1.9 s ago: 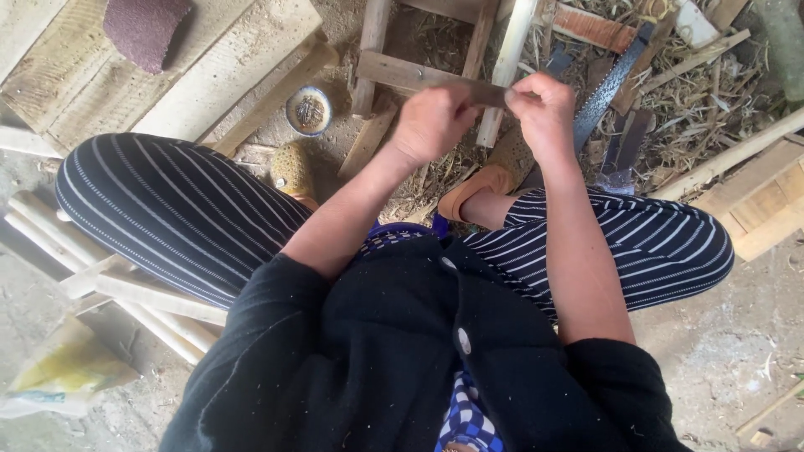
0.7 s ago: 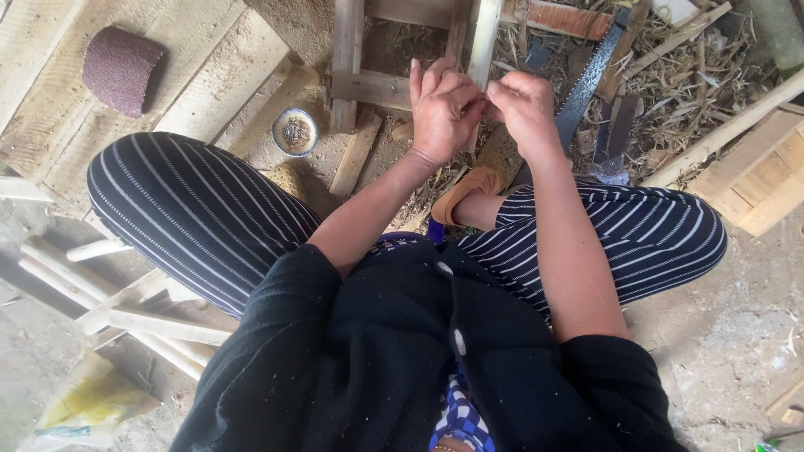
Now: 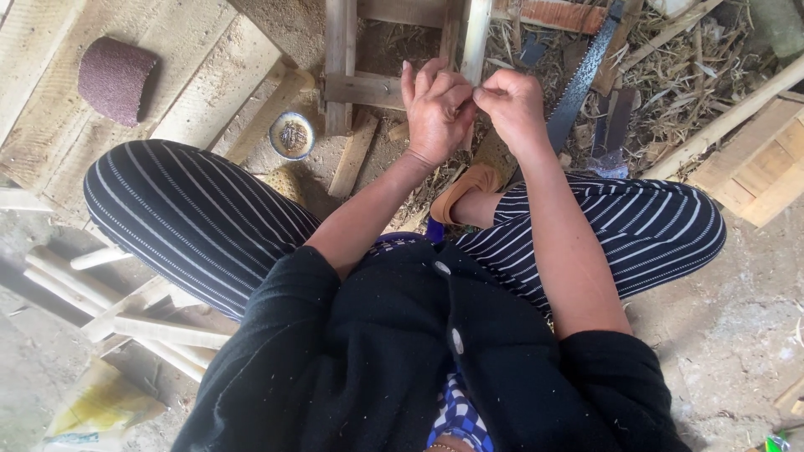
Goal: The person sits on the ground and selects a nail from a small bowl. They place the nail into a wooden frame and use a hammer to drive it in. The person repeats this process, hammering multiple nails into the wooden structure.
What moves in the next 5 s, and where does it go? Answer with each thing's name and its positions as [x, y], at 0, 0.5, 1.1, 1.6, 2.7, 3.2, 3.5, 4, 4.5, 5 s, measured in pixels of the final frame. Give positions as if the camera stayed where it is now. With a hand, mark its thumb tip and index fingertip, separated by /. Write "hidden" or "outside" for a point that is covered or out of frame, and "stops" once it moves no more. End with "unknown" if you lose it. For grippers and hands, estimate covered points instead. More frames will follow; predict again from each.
claw hammer with black grip: hidden hidden [553, 262] [554, 255] [716, 356] [629, 343] [610, 321] [537, 206] [523, 193] [521, 184]
right hand: [473, 93]/[476, 98] [784, 171]/[779, 169] [590, 208]/[605, 197] [569, 219]/[589, 218] [796, 338]/[787, 321] [683, 311]/[643, 278] [664, 260]/[625, 234] [531, 147]/[520, 155] [499, 142]/[490, 136] [499, 143]/[493, 131]

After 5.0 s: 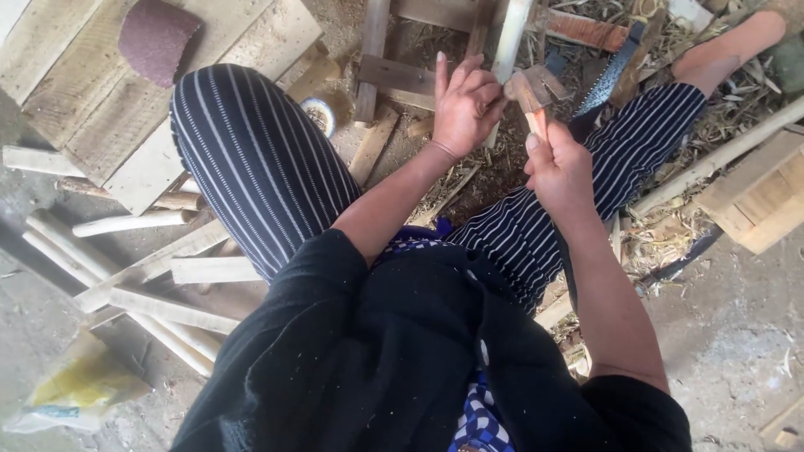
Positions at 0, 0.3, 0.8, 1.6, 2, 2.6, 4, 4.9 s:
claw hammer with black grip: [554, 178] [556, 177] [552, 173] [552, 174] [558, 174] [551, 174] [497, 195] [494, 185]
left hand: [509, 101]/[504, 93] [504, 102]/[503, 95] [503, 104]/[502, 96] [502, 106]/[502, 96] [502, 103]/[502, 98] [503, 104]/[501, 100] [499, 107]/[497, 101] [464, 132]/[460, 112]
right hand: [533, 138]/[526, 127] [536, 138]/[527, 129] [530, 141]/[529, 116] [531, 143]/[528, 119] [539, 138]/[536, 116] [528, 148]/[532, 123] [492, 167]/[498, 150] [512, 114]/[524, 88]

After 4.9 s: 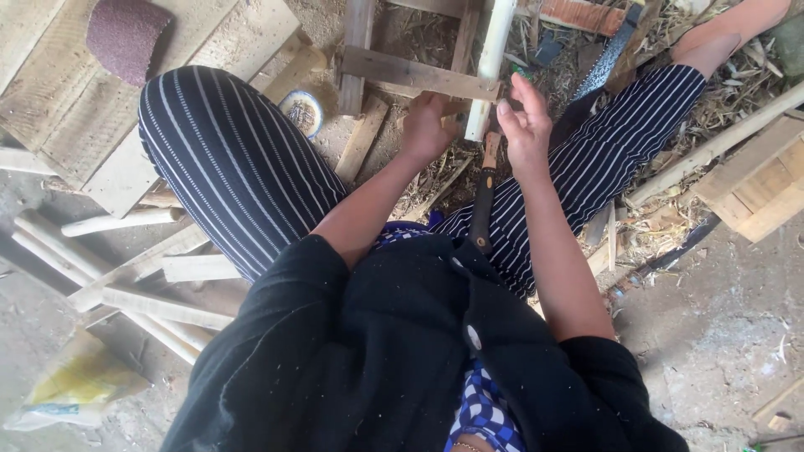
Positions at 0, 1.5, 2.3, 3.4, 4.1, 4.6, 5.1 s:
left hand: [455, 123]/[450, 102] [465, 91]/[475, 94] [468, 80]/[481, 68] [484, 98]/[480, 84] [487, 93]/[491, 90] [447, 116]/[456, 124] [465, 114]/[470, 105]
right hand: [503, 104]/[515, 76] [495, 87]/[488, 88] [493, 87]/[491, 85] [505, 88]/[502, 100] [509, 92]/[499, 100] [509, 86]/[496, 100] [498, 88]/[491, 92]

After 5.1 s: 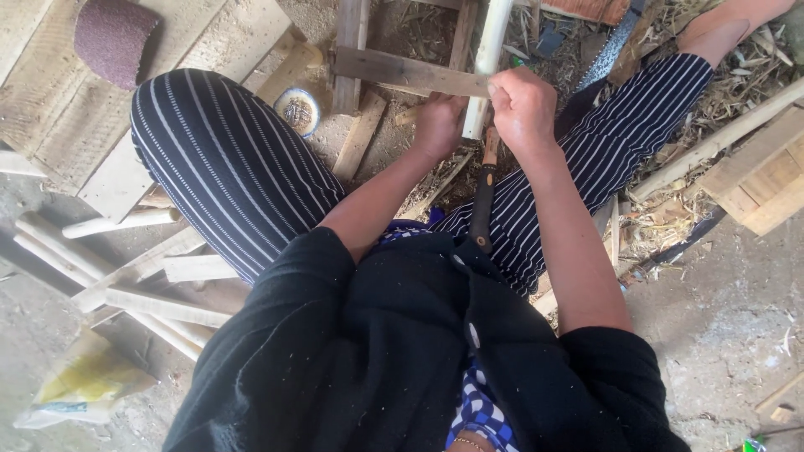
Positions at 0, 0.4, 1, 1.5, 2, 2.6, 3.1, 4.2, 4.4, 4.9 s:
left hand: [466, 109]/[471, 99] [472, 107]/[474, 101] [468, 102]/[475, 93] [464, 95]/[472, 84] [473, 102]/[478, 84] [461, 121]/[459, 89] [433, 56]/[453, 58] [488, 88]/[491, 84] [492, 91]/[490, 81] [495, 92]/[492, 83]

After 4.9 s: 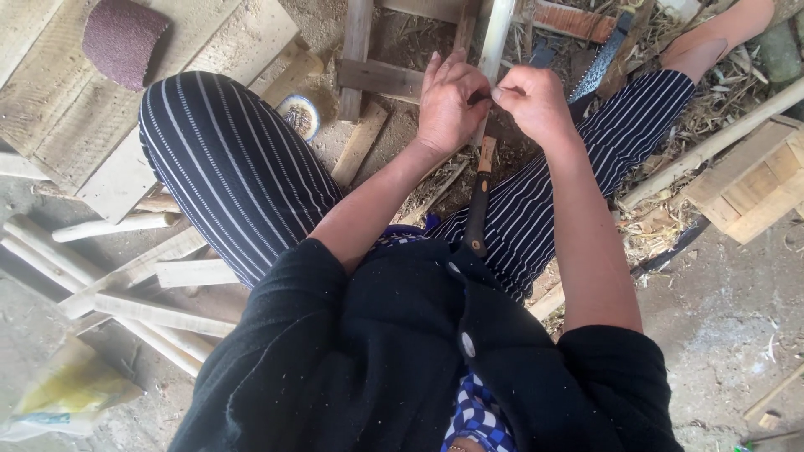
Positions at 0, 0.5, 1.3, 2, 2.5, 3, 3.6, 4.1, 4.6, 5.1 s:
claw hammer with black grip: [482, 182] [482, 182] [528, 181] [543, 176] [536, 180] [546, 181] [543, 181] [534, 184] [542, 180] [557, 169]
right hand: [495, 92]/[498, 97] [519, 82]/[514, 91] [516, 157]/[519, 134] [536, 163]/[540, 134] [528, 164]/[532, 134] [538, 167]/[545, 138] [531, 170]/[542, 139] [518, 167]/[526, 137] [525, 165]/[536, 132] [550, 141]/[554, 113]

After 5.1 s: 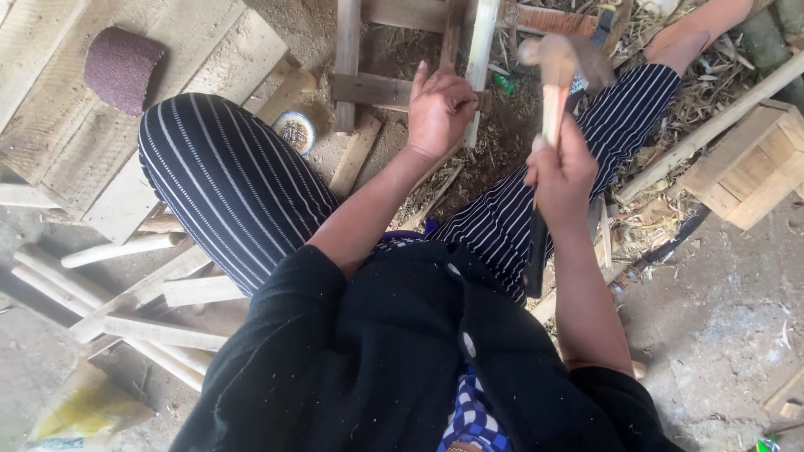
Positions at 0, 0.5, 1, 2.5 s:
claw hammer with black grip: [546, 163] [492, 155] [461, 158] [461, 158]
left hand: [476, 99]/[476, 102] [457, 87]/[463, 88] [433, 157]/[433, 163] [354, 136]/[340, 122]
right hand: [539, 137]/[541, 110] [497, 137]/[512, 108] [484, 126]/[500, 97] [459, 114]/[468, 99]

